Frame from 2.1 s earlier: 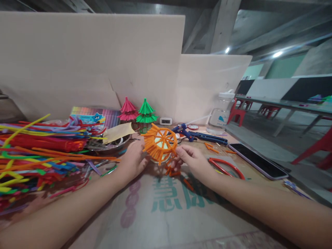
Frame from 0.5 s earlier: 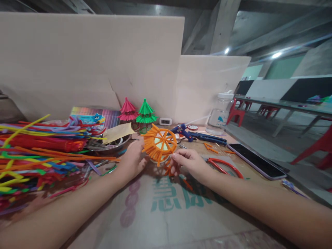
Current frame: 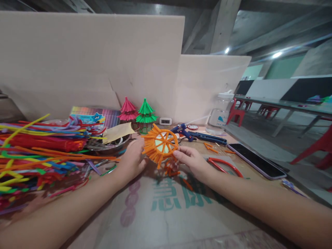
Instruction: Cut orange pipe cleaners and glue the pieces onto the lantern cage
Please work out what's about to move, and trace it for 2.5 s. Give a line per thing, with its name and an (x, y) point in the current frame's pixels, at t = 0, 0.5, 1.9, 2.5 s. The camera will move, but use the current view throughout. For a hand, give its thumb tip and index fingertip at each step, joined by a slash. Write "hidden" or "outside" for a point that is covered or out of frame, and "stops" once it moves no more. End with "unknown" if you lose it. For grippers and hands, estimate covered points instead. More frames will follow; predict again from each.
orange pipe-cleaner lantern cage: (161, 146) (161, 146) (155, 142) (155, 143)
left hand: (147, 156)/(156, 146) (145, 157)/(154, 148) (153, 151)/(150, 148) (152, 151)/(148, 150)
right hand: (172, 153)/(171, 158) (171, 153)/(172, 161) (171, 154)/(176, 166) (195, 138)/(194, 136)

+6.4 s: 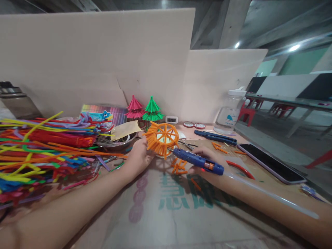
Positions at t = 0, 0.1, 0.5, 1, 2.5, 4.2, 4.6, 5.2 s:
blue hot glue gun: (196, 160) (196, 160) (196, 159) (197, 167) (198, 160) hidden (195, 167) (184, 124)

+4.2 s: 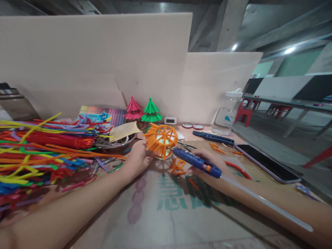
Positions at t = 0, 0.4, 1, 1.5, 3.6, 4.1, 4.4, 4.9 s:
blue hot glue gun: hidden (193, 168) (182, 125) (185, 130) (189, 128) stops

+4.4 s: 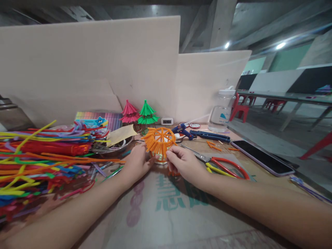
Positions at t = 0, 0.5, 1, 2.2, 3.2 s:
right hand: (166, 152)/(170, 165) (169, 154)/(170, 143) (169, 156)/(166, 143) (181, 140)/(180, 143) (180, 146)/(178, 142)

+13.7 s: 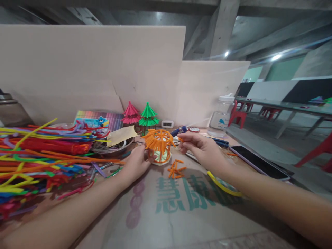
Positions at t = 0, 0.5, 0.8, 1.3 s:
right hand: (183, 144)/(178, 141) (180, 150)/(182, 155) (180, 150)/(183, 156) (177, 153)/(182, 158)

